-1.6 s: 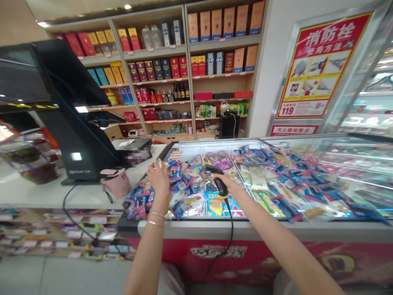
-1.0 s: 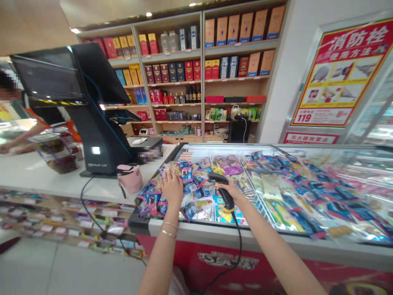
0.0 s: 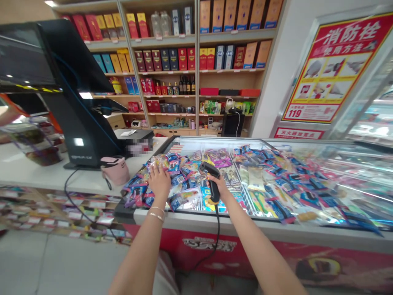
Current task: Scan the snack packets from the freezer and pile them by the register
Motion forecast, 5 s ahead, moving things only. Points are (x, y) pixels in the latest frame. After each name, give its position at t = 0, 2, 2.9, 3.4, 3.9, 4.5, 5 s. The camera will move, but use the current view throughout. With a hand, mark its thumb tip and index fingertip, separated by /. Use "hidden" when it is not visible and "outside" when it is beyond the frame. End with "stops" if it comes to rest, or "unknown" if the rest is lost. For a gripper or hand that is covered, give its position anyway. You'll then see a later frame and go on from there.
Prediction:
black and yellow barcode scanner: (212, 180) (212, 183) (263, 173) (265, 172) (237, 169) (238, 174) (236, 173)
blue and pink snack packet: hidden hidden (237, 150) (236, 157) (204, 158) (202, 157) (199, 154)
left hand: (166, 172)/(162, 164) (164, 144)/(161, 143) (240, 152)/(236, 147) (242, 156)/(238, 155) (210, 158)/(205, 157) (210, 159)/(204, 158) (203, 156)/(197, 152)
right hand: (208, 177)/(210, 176) (206, 173)/(212, 172) (259, 167)/(265, 165) (261, 165)/(267, 164) (231, 163)/(236, 156) (231, 171)/(232, 162) (227, 168)/(232, 161)

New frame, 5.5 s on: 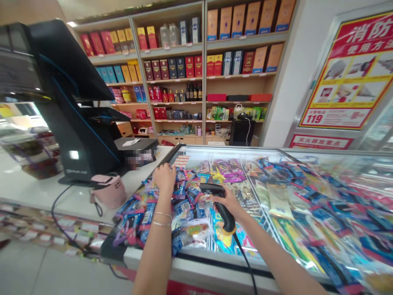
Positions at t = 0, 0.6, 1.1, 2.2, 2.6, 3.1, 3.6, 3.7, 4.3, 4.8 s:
black and yellow barcode scanner: (221, 205) (221, 205) (240, 193) (356, 203) (349, 205) (301, 191) (261, 200) (262, 200) (257, 201) (215, 204)
blue and pink snack packet: hidden hidden hidden (267, 162) (268, 165) (227, 171) (217, 173) (218, 175) (208, 169) (176, 183)
left hand: (173, 165)/(170, 166) (180, 168)/(177, 169) (182, 163)/(175, 162) (272, 164)/(260, 160) (272, 173)/(266, 164) (228, 178)/(228, 165) (215, 179)/(218, 167) (216, 180)/(219, 168) (209, 173)/(208, 163) (179, 184)/(173, 174)
right hand: (210, 196)/(214, 187) (211, 197)/(215, 190) (232, 187)/(238, 180) (340, 192)/(353, 189) (334, 194)/(346, 191) (287, 183)/(294, 172) (252, 194)/(256, 184) (253, 194)/(257, 184) (246, 194)/(251, 184) (206, 198)/(211, 187)

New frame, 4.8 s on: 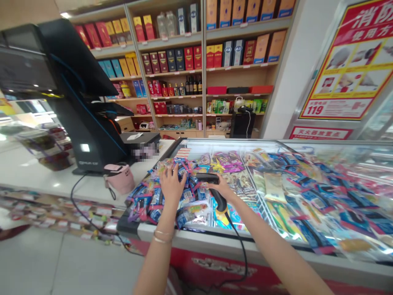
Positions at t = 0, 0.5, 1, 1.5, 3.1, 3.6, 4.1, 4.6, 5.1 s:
black and yellow barcode scanner: (215, 189) (217, 188) (280, 187) outside (282, 186) (281, 189) (280, 185) (235, 184) (217, 192)
blue and pink snack packet: hidden hidden hidden hidden hidden (234, 164) (232, 156) (168, 157) hidden
left hand: (183, 172)/(177, 164) (181, 173)/(174, 167) (207, 169)/(199, 160) (302, 186)/(296, 177) unknown
right hand: (207, 184)/(211, 175) (207, 184)/(211, 177) (272, 179)/(274, 171) (383, 207)/(387, 205) (272, 179)/(276, 170) (272, 183)/(276, 172) (271, 179)/(275, 169) (227, 178)/(233, 171) (210, 186)/(215, 181)

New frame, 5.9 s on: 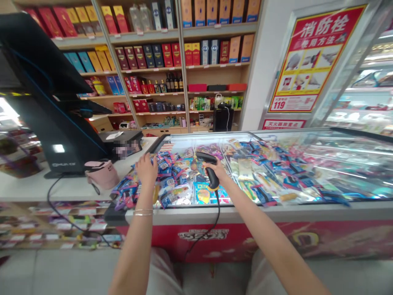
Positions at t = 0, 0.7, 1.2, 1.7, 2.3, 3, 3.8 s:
black and yellow barcode scanner: (210, 169) (295, 172) (302, 175) (301, 174) (259, 162) (259, 164) (206, 168)
blue and pink snack packet: hidden hidden (258, 160) (255, 157) (220, 152) (224, 153) (153, 164)
left hand: (156, 157)/(151, 152) (239, 158)/(237, 152) (261, 165)/(253, 158) (257, 163)/(253, 154) (220, 158)/(221, 148) (225, 159)/(226, 149) (160, 164)/(149, 157)
right hand: (204, 164)/(210, 160) (287, 164)/(293, 163) (296, 168)/(298, 167) (296, 167)/(298, 167) (253, 158)/(257, 151) (253, 159)/(258, 152) (199, 163)/(205, 158)

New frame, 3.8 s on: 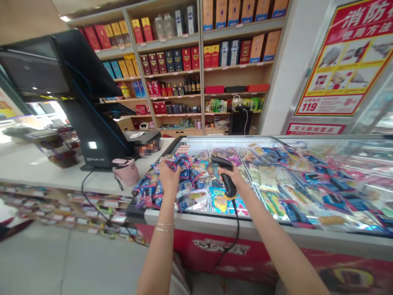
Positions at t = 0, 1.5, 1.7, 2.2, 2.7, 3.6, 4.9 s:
black and yellow barcode scanner: (226, 175) (217, 180) (247, 171) (335, 169) (344, 178) (294, 177) (253, 181)
blue and pink snack packet: hidden hidden hidden (277, 151) (276, 153) (233, 155) hidden
left hand: (178, 166)/(168, 159) (175, 173)/(166, 168) (200, 163)/(192, 157) (272, 153)/(268, 147) (280, 157)/(274, 147) (238, 159)/(230, 152) (210, 163)/(200, 152)
right hand: (219, 169)/(225, 164) (212, 174)/(217, 170) (240, 165)/(245, 162) (327, 161)/(330, 160) (334, 168)/(342, 170) (286, 166)/(292, 168) (248, 173)/(255, 171)

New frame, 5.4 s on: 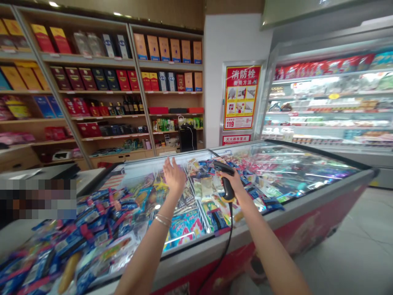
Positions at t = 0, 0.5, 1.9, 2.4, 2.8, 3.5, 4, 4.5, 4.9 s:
black and yellow barcode scanner: (226, 179) (240, 182) (203, 195) (192, 200) (150, 208) (145, 214) (146, 212) (146, 211) (164, 198)
blue and pink snack packet: hidden (211, 169) (173, 184) (162, 187) (109, 200) (90, 205) (94, 202) (94, 202) hidden
left hand: (180, 172)/(174, 158) (214, 173)/(207, 168) (172, 191)/(172, 180) (159, 193)/(158, 182) (112, 204)/(107, 192) (116, 205)/(114, 198) (110, 208)/(108, 199) (109, 209)/(107, 201) (116, 198)/(113, 192)
right hand: (220, 173)/(226, 170) (235, 176)/(241, 175) (196, 194)/(197, 182) (184, 198)/(188, 185) (139, 204)/(151, 191) (136, 208)/(143, 204) (137, 207)/(144, 204) (138, 207)/(144, 203) (157, 193)/(163, 189)

